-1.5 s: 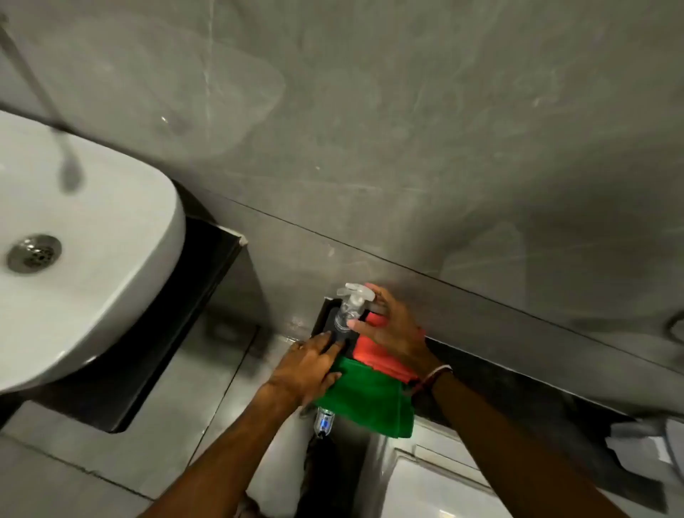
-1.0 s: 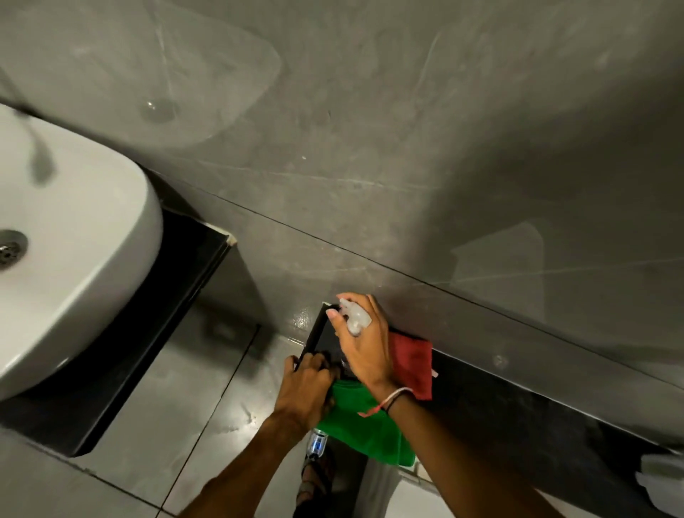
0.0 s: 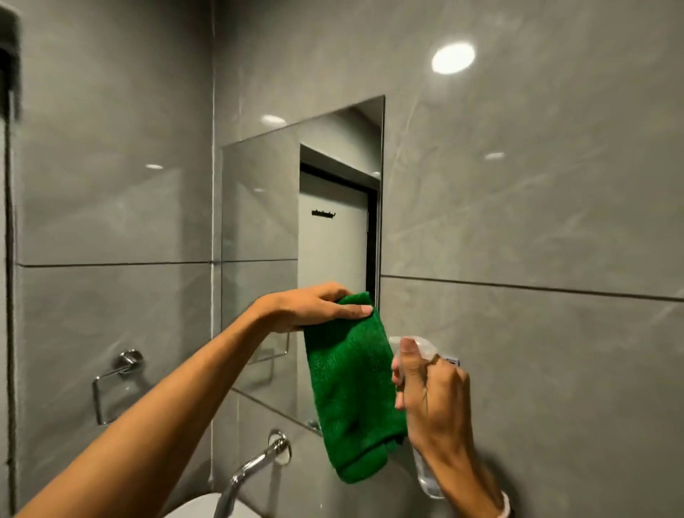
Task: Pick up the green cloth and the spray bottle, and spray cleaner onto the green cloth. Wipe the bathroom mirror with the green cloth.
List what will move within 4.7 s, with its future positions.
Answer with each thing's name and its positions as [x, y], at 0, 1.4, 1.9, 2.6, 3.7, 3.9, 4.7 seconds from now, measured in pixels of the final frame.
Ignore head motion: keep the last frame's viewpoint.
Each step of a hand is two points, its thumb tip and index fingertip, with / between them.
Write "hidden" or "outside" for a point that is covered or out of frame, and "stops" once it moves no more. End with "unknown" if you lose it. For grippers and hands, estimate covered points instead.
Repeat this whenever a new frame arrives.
green cloth: [353, 387] outside outside [336, 314] [239, 209] [256, 207] [236, 251]
clear spray bottle: [426, 417] outside outside hidden hidden hidden hidden
left hand: [374, 311]/[355, 326] outside outside [302, 283]/[343, 273] [229, 195]/[217, 187] [247, 190]/[231, 185] [227, 241]/[215, 232]
right hand: [422, 343]/[392, 376] outside outside [337, 267]/[362, 260] [388, 191]/[387, 139] [387, 191]/[391, 145] [393, 196]/[393, 144]

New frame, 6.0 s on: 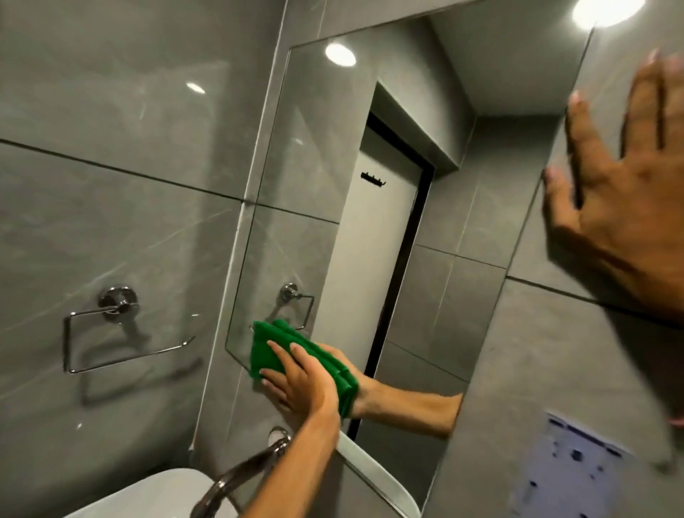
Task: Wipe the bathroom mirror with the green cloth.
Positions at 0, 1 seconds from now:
green cloth: [300, 361] [365, 319]
left hand: [291, 352]/[269, 347] [378, 316]/[349, 282]
right hand: [535, 171]/[576, 82] [649, 156]/outside

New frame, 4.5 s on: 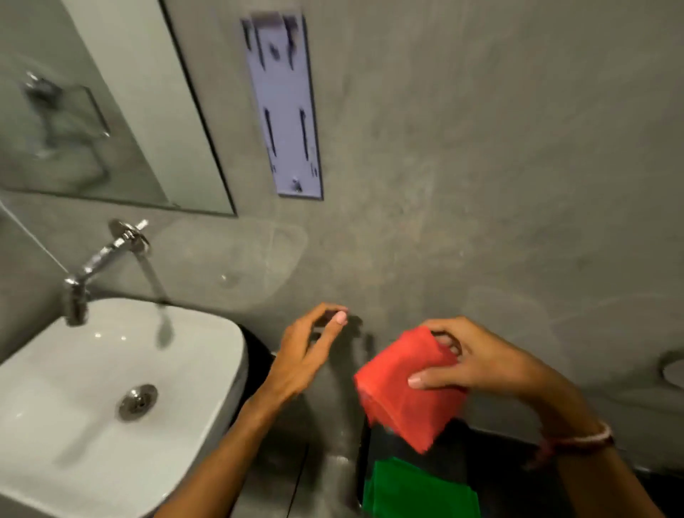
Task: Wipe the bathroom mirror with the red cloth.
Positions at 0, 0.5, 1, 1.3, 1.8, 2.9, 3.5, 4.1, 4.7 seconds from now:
red cloth: [410, 388] outside hidden outside outside outside outside outside outside
right hand: [407, 393]/[397, 363] outside unknown

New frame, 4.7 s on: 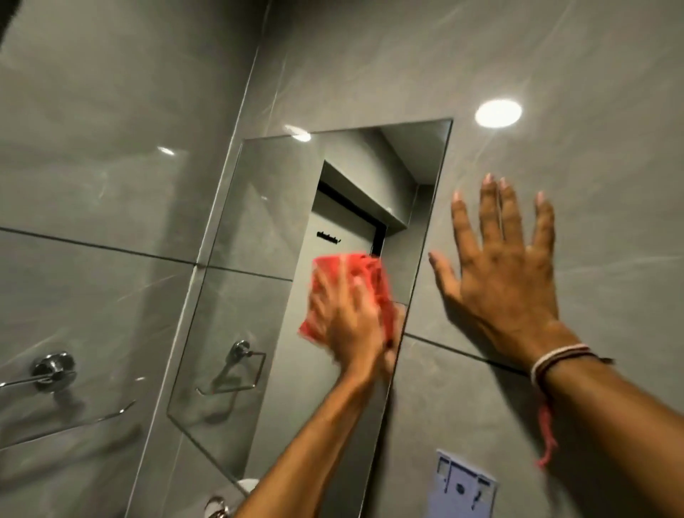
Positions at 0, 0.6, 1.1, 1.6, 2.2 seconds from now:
red cloth: [349, 299] [286, 364] [334, 463] [504, 144] outside
left hand: [356, 275]/[335, 254] [289, 360]/[275, 332] [357, 431]/[310, 425] [513, 187]/[475, 102] outside
right hand: [455, 241]/[491, 179] [431, 278]/[456, 215] [430, 274]/[458, 211] [591, 166]/[587, 160] outside

